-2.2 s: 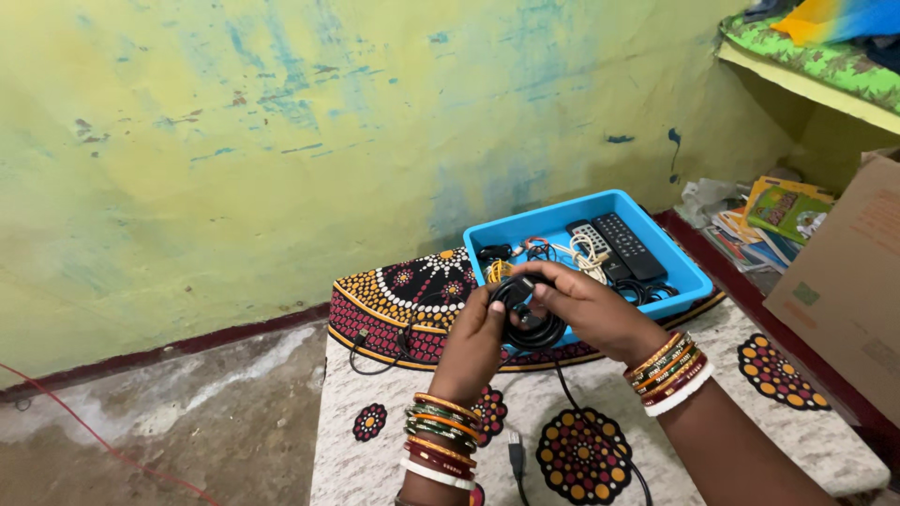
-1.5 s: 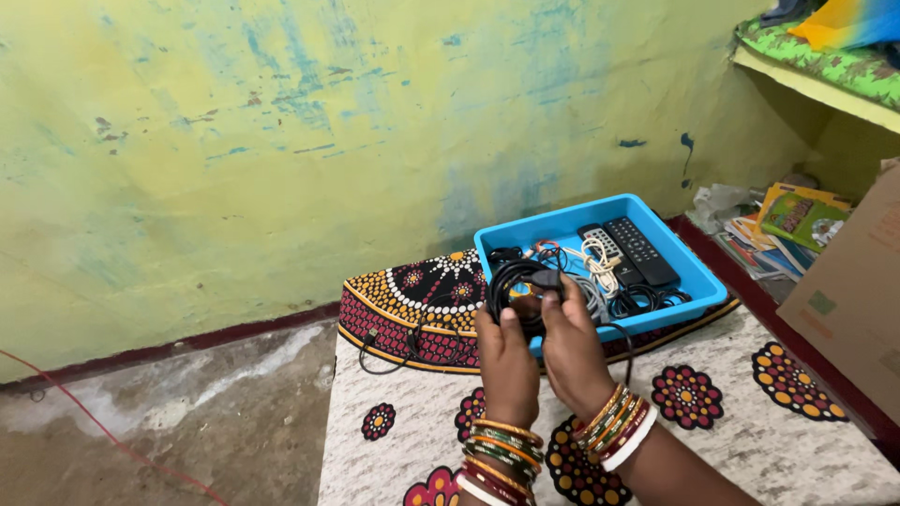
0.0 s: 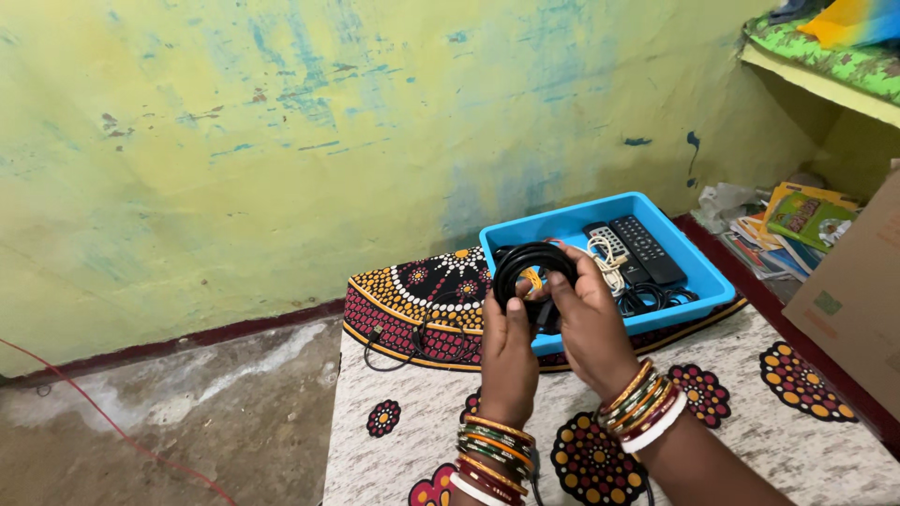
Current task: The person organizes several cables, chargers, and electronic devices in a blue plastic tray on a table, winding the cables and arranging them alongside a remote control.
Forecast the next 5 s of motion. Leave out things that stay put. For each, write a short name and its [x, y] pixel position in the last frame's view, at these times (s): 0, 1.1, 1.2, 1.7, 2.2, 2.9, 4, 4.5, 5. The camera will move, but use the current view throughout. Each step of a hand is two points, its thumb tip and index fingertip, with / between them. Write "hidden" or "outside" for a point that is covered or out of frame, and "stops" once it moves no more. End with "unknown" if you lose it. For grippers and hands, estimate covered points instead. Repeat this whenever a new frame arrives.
thick black coiled cable: [534, 278] [542, 309] [541, 302] [525, 294] [520, 296] [540, 271] [542, 311] [526, 281] [526, 285]
left hand: [514, 297]/[523, 277] [492, 291]/[523, 288] [487, 297]/[525, 292] [501, 300]/[514, 289] [508, 301]/[496, 273] [536, 300]/[532, 284] [530, 302]/[525, 292] [509, 293]/[512, 284] [495, 292]/[504, 280]
right hand: [552, 272]/[546, 246] [548, 282]/[531, 280] [553, 274]/[538, 267] [555, 290]/[544, 275] [566, 278]/[566, 255] [563, 261]/[556, 251] [542, 307]/[524, 296] [538, 276]/[531, 250] [539, 282]/[530, 274]

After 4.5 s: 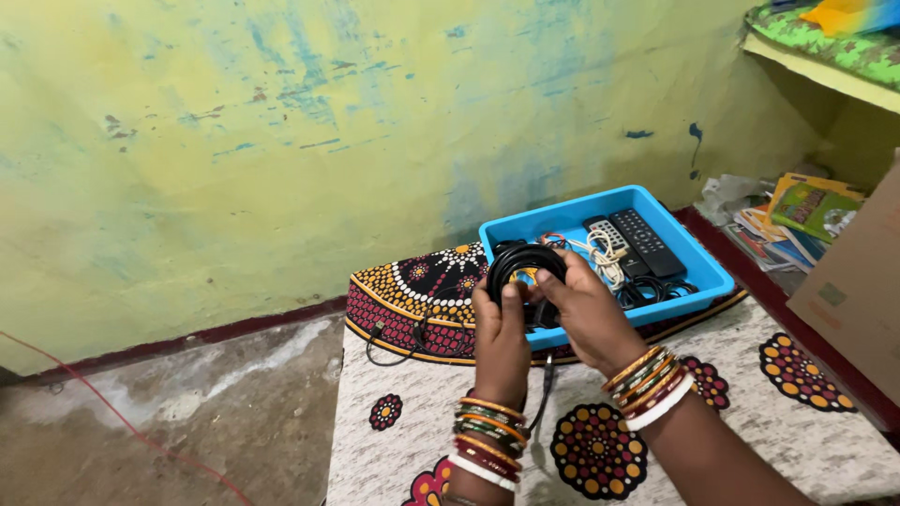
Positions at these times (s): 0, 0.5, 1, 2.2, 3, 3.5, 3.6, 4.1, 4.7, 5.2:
thick black coiled cable: [526, 275] [527, 280] [434, 258] [531, 349] [515, 307] [494, 313] [497, 311] [502, 308] [536, 323] [532, 334]
left hand: [509, 287]/[512, 278] [495, 287]/[504, 274] [396, 277]/[420, 274] [498, 315]/[508, 328] [482, 308]/[496, 303] [459, 309]/[474, 306] [464, 304]/[479, 304] [466, 300]/[482, 303] [515, 308]/[513, 309] [511, 320]/[503, 319]
right hand: [538, 271]/[531, 244] [540, 276]/[531, 268] [512, 334]/[516, 359] [534, 282]/[529, 305] [534, 293]/[548, 301] [556, 291]/[542, 302] [576, 276]/[565, 285] [544, 315]/[526, 307] [538, 327]/[526, 290] [556, 281]/[554, 271]

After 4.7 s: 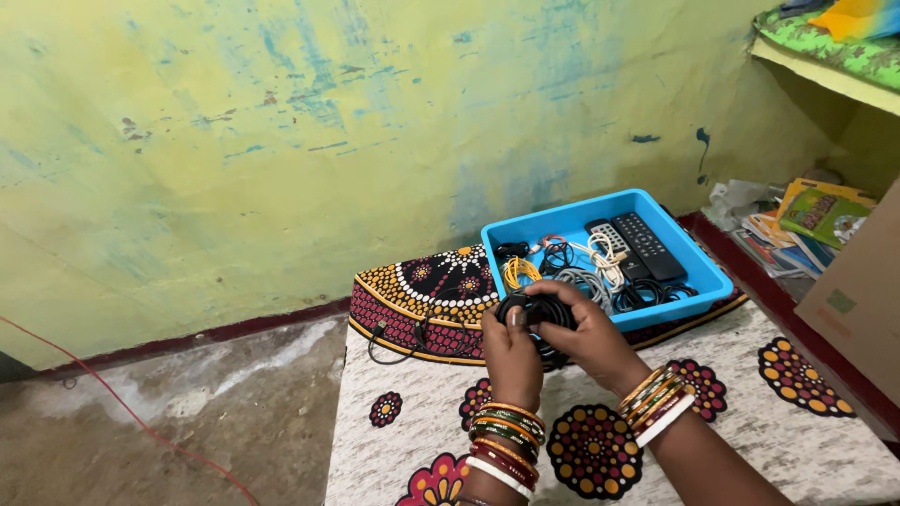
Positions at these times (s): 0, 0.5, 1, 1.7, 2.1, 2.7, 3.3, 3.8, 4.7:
thick black coiled cable: [536, 323] [532, 334] [464, 309] [524, 320] [522, 316] [525, 311] [527, 309] [538, 296] [543, 315]
left hand: [515, 309]/[514, 310] [512, 321]/[504, 320] [441, 305]/[447, 305] [498, 301]/[502, 304] [503, 295]/[506, 302] [507, 293]/[506, 301] [507, 289]/[505, 293] [527, 279]/[510, 283] [538, 314]/[527, 308]
right hand: [537, 328]/[526, 291] [555, 283]/[553, 272] [559, 300]/[538, 300] [545, 326]/[528, 312] [548, 298]/[535, 295] [546, 310]/[544, 294] [541, 310]/[537, 284] [549, 289]/[535, 285] [572, 271]/[560, 272]

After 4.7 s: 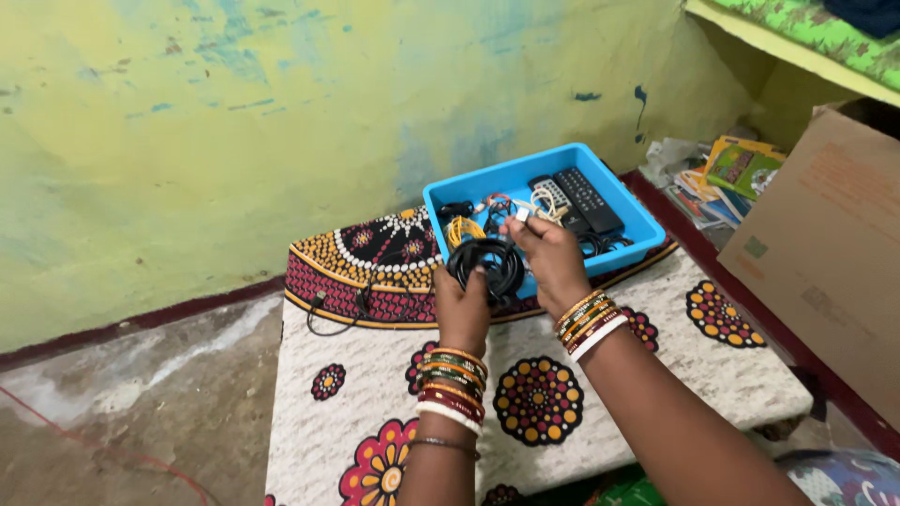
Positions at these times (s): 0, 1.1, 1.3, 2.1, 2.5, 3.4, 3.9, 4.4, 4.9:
thick black coiled cable: [485, 268] [480, 274] [479, 276] [502, 287] [503, 293] [496, 278] [495, 256] [499, 253] [511, 249]
left hand: [480, 267]/[470, 262] [464, 265]/[469, 264] [457, 262]/[466, 263] [481, 269]/[484, 266] [478, 261]/[489, 276] [450, 251]/[479, 259] [451, 244]/[467, 246] [466, 230]/[475, 253] [483, 231]/[492, 254]
right hand: [512, 223]/[501, 225] [511, 232]/[500, 240] [512, 237]/[506, 245] [516, 231]/[504, 246] [503, 227]/[490, 232] [507, 234]/[501, 245] [507, 257]/[497, 261] [505, 248]/[500, 246] [528, 230]/[515, 242]

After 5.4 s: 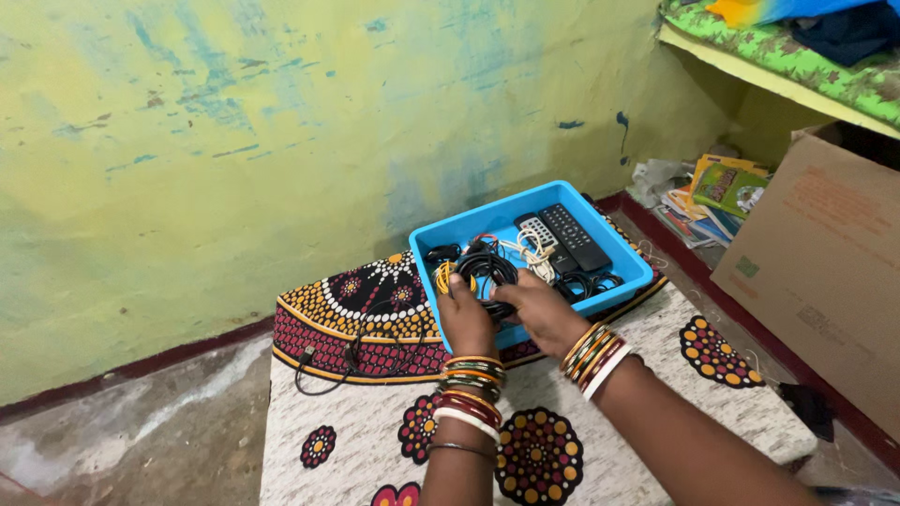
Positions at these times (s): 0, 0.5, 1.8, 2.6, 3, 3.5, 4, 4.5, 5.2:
thick black coiled cable: [487, 282] [490, 297] [490, 312] [484, 287] [509, 245] [514, 231] [504, 250] [502, 237] [502, 237]
left hand: [454, 275]/[470, 288] [449, 261]/[468, 288] [455, 259]/[480, 290] [445, 278]/[472, 279] [460, 266]/[470, 275] [491, 288]/[475, 282] stops
right hand: [495, 290]/[492, 285] [499, 296]/[490, 291] [480, 254]/[483, 282] [498, 273]/[497, 283] [527, 239]/[525, 245] [524, 223]/[528, 230] [513, 237]/[530, 237] [466, 274]/[477, 255] [489, 297]/[492, 274]

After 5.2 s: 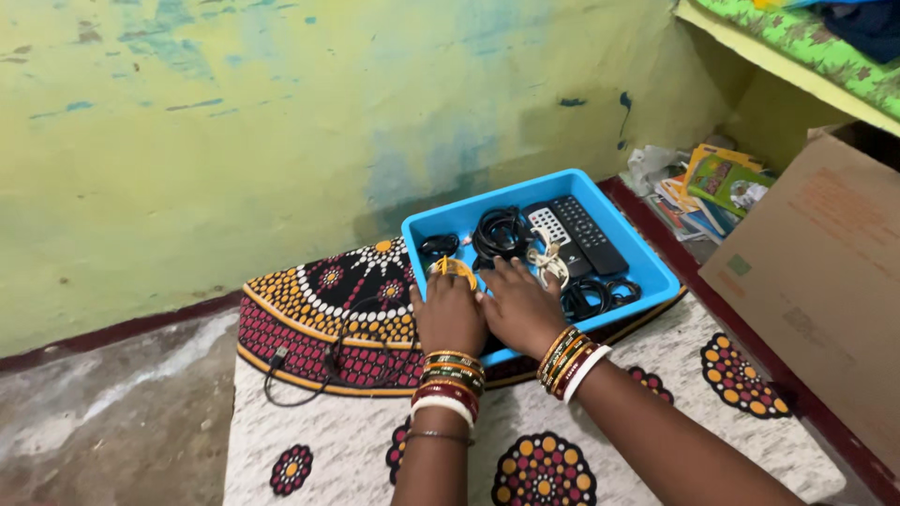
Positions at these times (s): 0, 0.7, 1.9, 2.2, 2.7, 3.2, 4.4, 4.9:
thin black USB cable: [325, 363] [325, 363] [399, 339] [431, 323] [423, 314] [426, 313] [440, 295] [441, 285]
left hand: [477, 293]/[463, 282] [411, 370]/[384, 340] [330, 282]/[331, 297] [246, 312]/[272, 329] [316, 313]/[320, 297] [234, 315]/[262, 330] [440, 290]/[466, 265] [430, 306]/[388, 257]
right hand: [481, 301]/[485, 274] [470, 306]/[471, 281] [532, 236]/[516, 252] [620, 227]/[616, 239] [598, 242]/[590, 264] [607, 241]/[615, 250] [466, 320]/[468, 294] [524, 287]/[533, 282]

